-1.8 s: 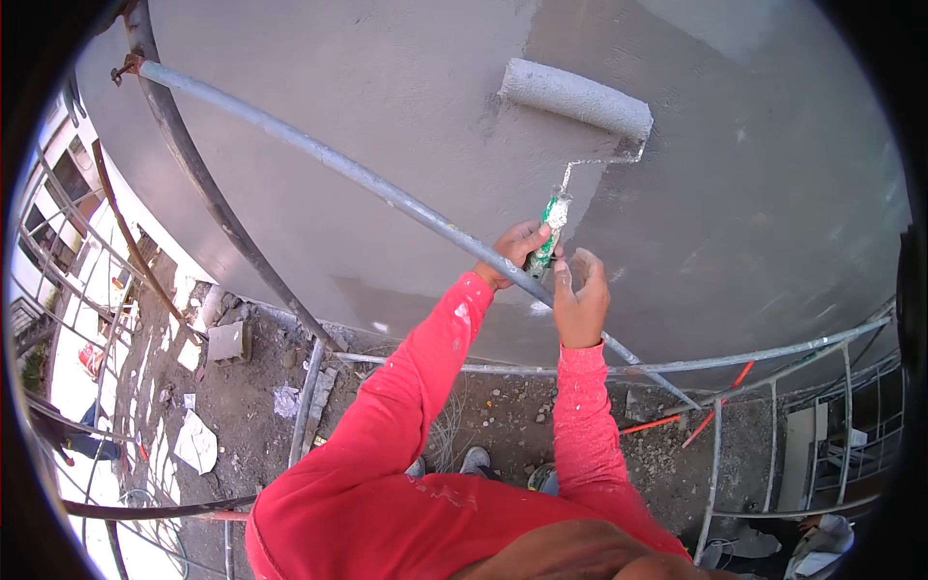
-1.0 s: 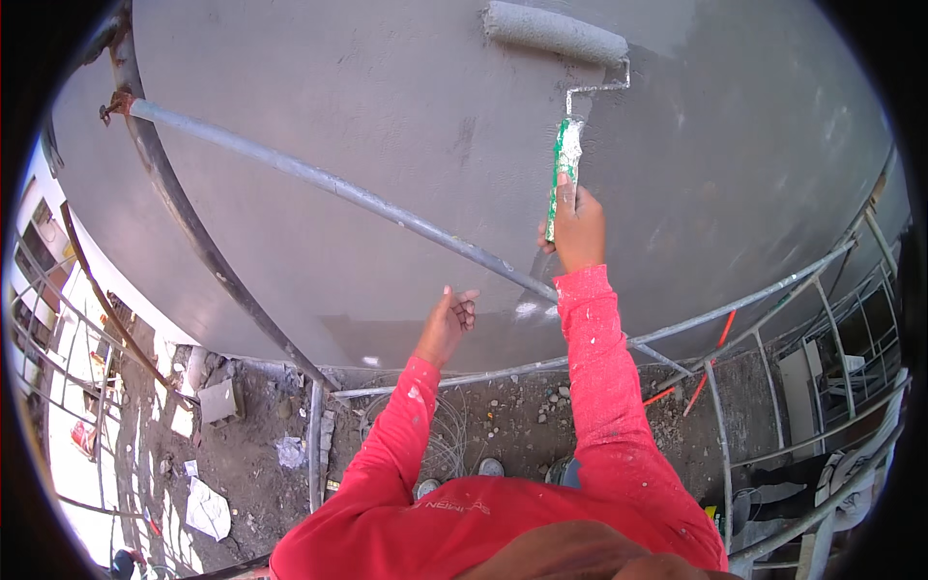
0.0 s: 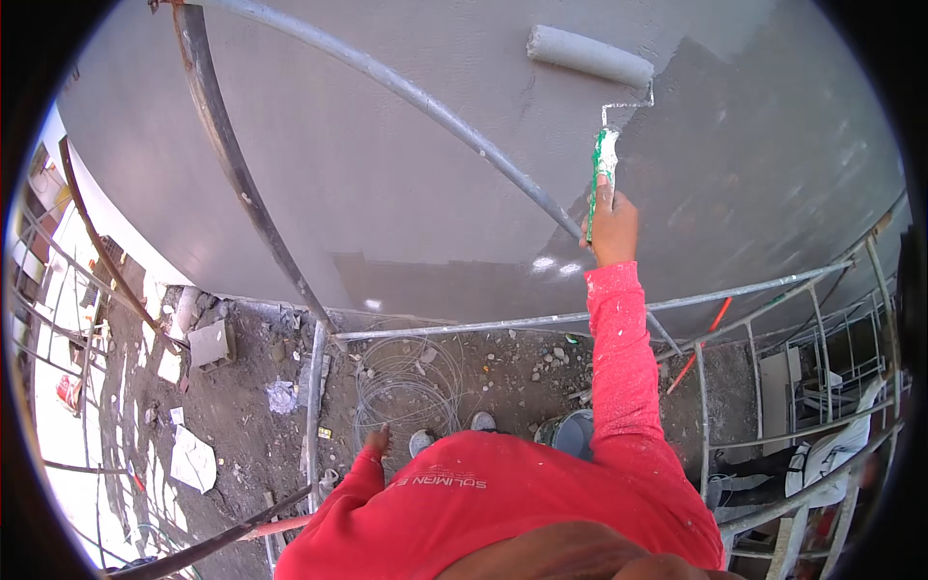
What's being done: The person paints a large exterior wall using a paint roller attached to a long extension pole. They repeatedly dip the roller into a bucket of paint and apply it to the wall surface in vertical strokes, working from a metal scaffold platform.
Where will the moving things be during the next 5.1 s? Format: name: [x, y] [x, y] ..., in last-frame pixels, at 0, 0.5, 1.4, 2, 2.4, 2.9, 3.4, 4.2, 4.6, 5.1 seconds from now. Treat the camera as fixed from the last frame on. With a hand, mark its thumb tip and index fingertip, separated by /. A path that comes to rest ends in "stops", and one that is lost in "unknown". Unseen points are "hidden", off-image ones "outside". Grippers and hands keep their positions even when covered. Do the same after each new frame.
paint roller with green and white handle: [606, 132] [584, 162] [668, 164] [683, 162] [688, 148] [663, 186] [679, 116] [682, 119] [640, 156] [674, 143]
left hand: [387, 420]/[394, 437] [382, 397]/[386, 415] [372, 390]/[380, 408] [396, 406]/[401, 423] [394, 387]/[395, 404] [413, 402]/[410, 414] [397, 396]/[400, 413] [407, 393]/[407, 411] [414, 402]/[411, 418] [397, 407]/[399, 422]
right hand: [603, 177]/[593, 205] [597, 206]/[584, 228] [658, 206]/[643, 218] [673, 200]/[658, 217] [676, 187]/[664, 206] [652, 222]/[643, 240] [667, 155]/[656, 178] [665, 155]/[654, 184] [628, 198]/[621, 221] [656, 177]/[649, 200]

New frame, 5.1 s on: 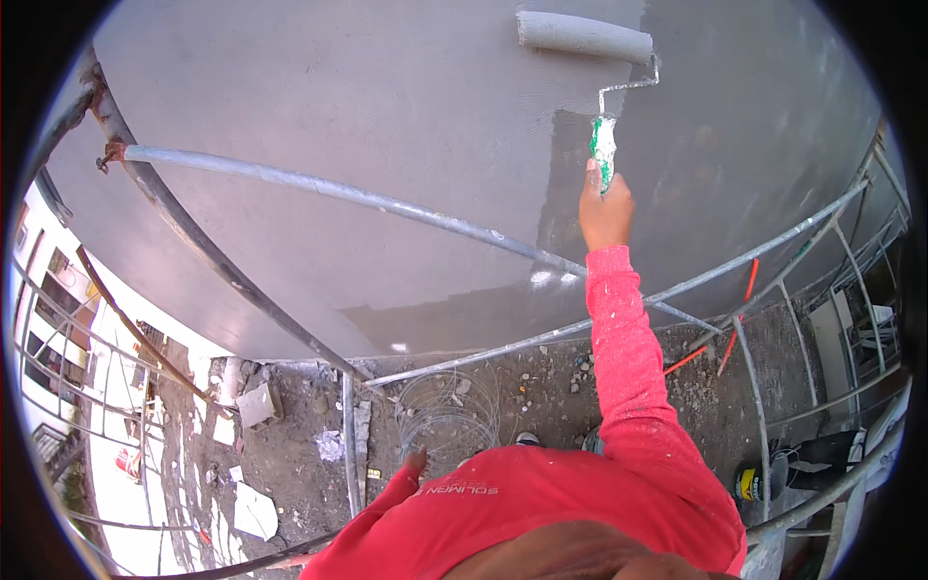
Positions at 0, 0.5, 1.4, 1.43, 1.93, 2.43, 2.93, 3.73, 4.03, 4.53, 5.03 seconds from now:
paint roller with green and white handle: [603, 119] [594, 112] [605, 139] [603, 155] [595, 219] [627, 106] [596, 239] [441, 374] [517, 317] [569, 271] [564, 311]
left hand: [424, 442]/[430, 456] [431, 434]/[434, 449] [433, 449]/[438, 464] [433, 449]/[437, 464] [455, 409]/[454, 423] [468, 423]/[464, 437] [550, 350]/[551, 357] [472, 393]/[471, 396] [532, 340]/[527, 347] [574, 296]/[577, 312] [569, 318]/[574, 334]
right hand: [593, 164]/[597, 190] [593, 161]/[592, 191] [597, 183]/[600, 206] [595, 196]/[598, 218] [593, 253]/[591, 279] [620, 152]/[621, 185] [597, 277]/[597, 299] [550, 427]/[548, 424] [609, 422]/[610, 425] [619, 475]/[619, 482] [628, 441]/[625, 451]

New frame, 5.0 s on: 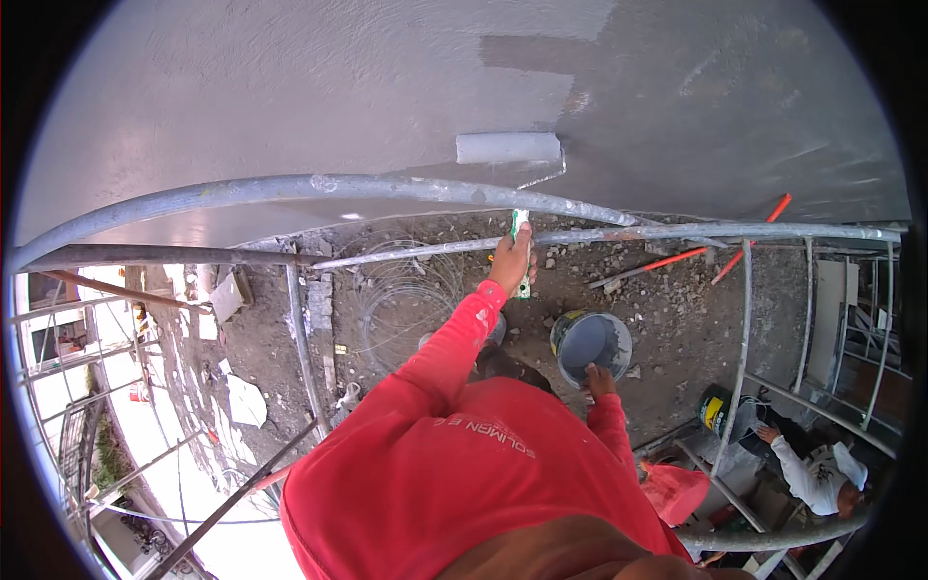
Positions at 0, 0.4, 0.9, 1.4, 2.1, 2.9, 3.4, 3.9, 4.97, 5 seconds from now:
paint roller with green and white handle: [521, 212] [515, 185] [528, 208] [526, 153] [517, 165] [516, 154] [501, 148] [463, 125] [483, 158] [485, 158]
left hand: [525, 223]/[531, 244] [525, 202]/[525, 209] [548, 226]/[543, 237] [538, 198]/[525, 176] [532, 206]/[527, 190] [534, 196]/[526, 184] [520, 186]/[513, 175] [491, 164]/[479, 153] [502, 204]/[496, 193] [503, 197]/[495, 185]
right hand: [589, 364]/[585, 371] [574, 368]/[572, 371] [564, 359]/[563, 361] [564, 345]/[564, 344] [557, 336]/[559, 330] [566, 325]/[567, 318] [568, 335]/[571, 329] [566, 327]/[566, 320] stops

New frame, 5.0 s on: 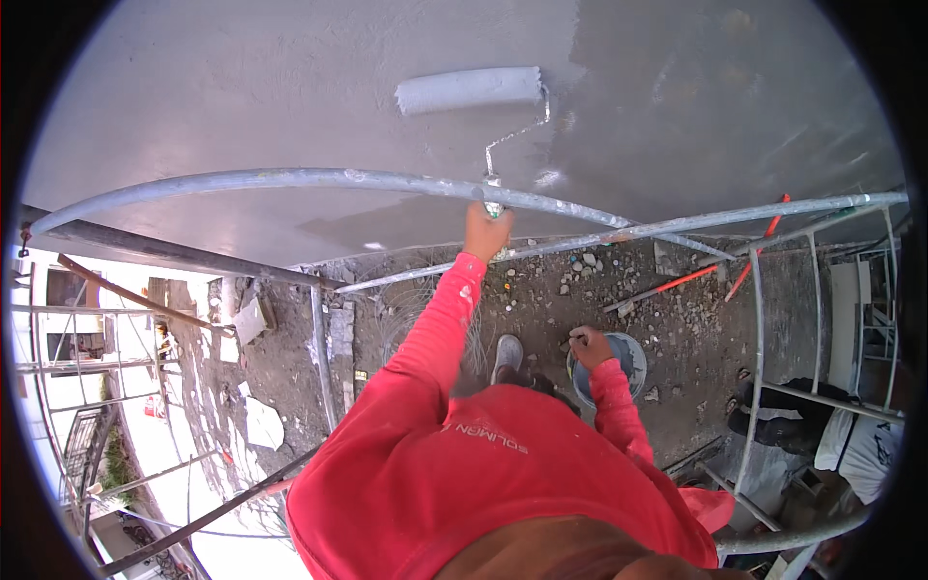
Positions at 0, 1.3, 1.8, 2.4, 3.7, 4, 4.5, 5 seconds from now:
paint roller with green and white handle: [492, 177] [510, 314] [578, 308] [556, 279] [517, 260] [516, 245] [509, 193] [516, 247]
left hand: [509, 211]/[502, 201] [532, 368]/[522, 351] [325, 127]/[344, 132] [296, 154]/[330, 145] [293, 147]/[309, 154] [290, 148]/[308, 155] [289, 148]/[306, 155] [296, 155]/[303, 167]
right hand: [572, 341]/[572, 335] [526, 356]/[532, 342] [569, 347]/[574, 354] [544, 301]/[554, 300] [510, 277]/[514, 275] [510, 260]/[514, 258] [509, 210]/[512, 204] [513, 285]/[522, 280]

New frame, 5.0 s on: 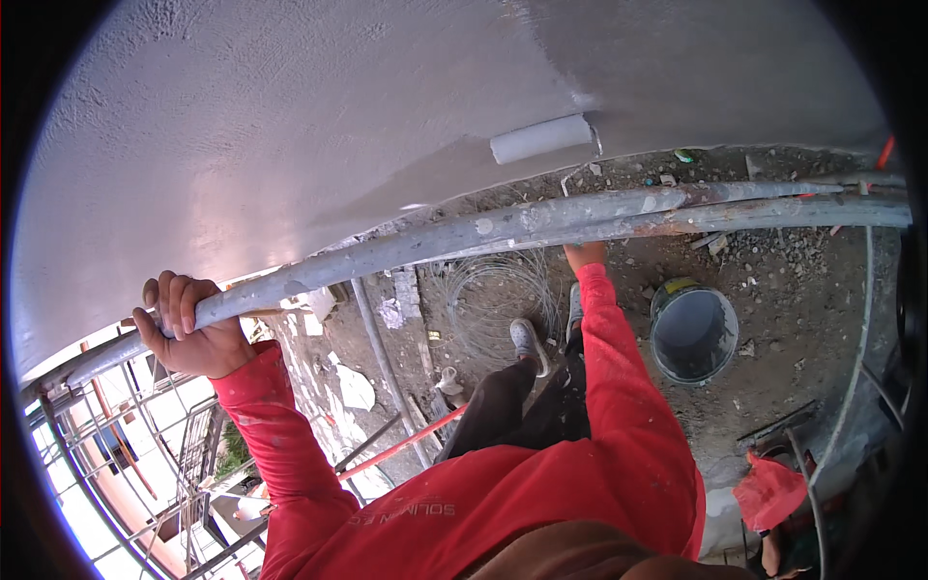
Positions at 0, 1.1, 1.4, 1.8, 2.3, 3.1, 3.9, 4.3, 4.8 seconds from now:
paint roller with green and white handle: [566, 188] [692, 337] [689, 337] [689, 338] [689, 338] [689, 341] [673, 367] [673, 409] [761, 500]
left hand: [135, 308]/[150, 307] [113, 249]/[115, 273] [106, 253]/[103, 265] [106, 248]/[102, 269] [101, 256]/[100, 281] [92, 278]/[96, 307] [212, 132]/[213, 134] [173, 195]/[186, 189] [174, 226]/[211, 201]
right hand: [566, 238]/[578, 230] [677, 331]/[672, 334] [680, 334]/[675, 340] [675, 337]/[670, 342] [680, 337]/[676, 341] [681, 342]/[677, 347] [651, 377]/[653, 383] [641, 416]/[639, 414] [685, 510]/[714, 496]

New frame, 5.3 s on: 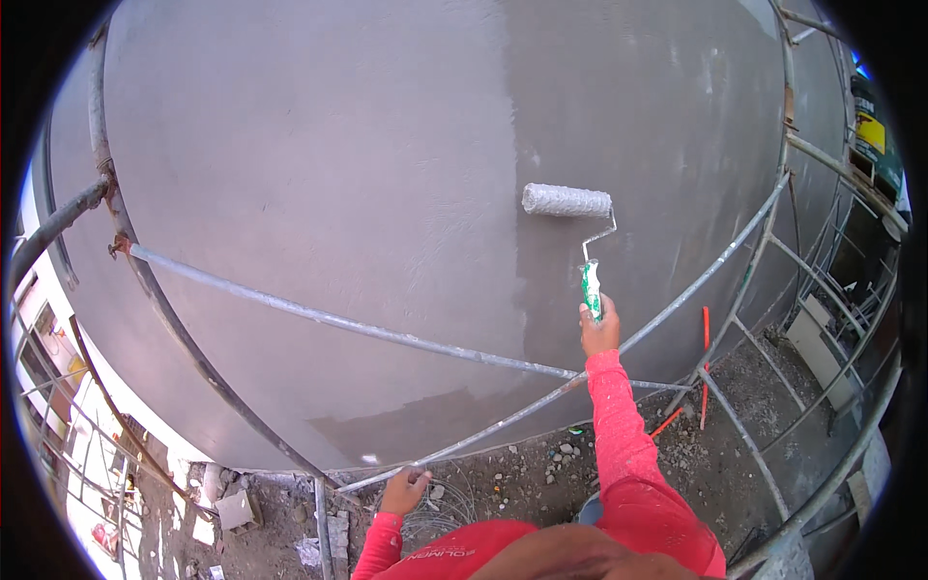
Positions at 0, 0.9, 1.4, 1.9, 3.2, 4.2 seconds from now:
paint roller with green and white handle: [589, 264] [584, 47] outside outside [593, 201] [592, 193]
left hand: [425, 479]/[419, 478] [401, 521]/[400, 529] [365, 395]/[361, 389] [328, 333]/[350, 334] [330, 320]/[350, 323] [331, 319]/[351, 324]
right hand: [586, 307]/[595, 296] [601, 80]/[609, 74] outside outside [602, 242]/[612, 227] [600, 236]/[610, 224]

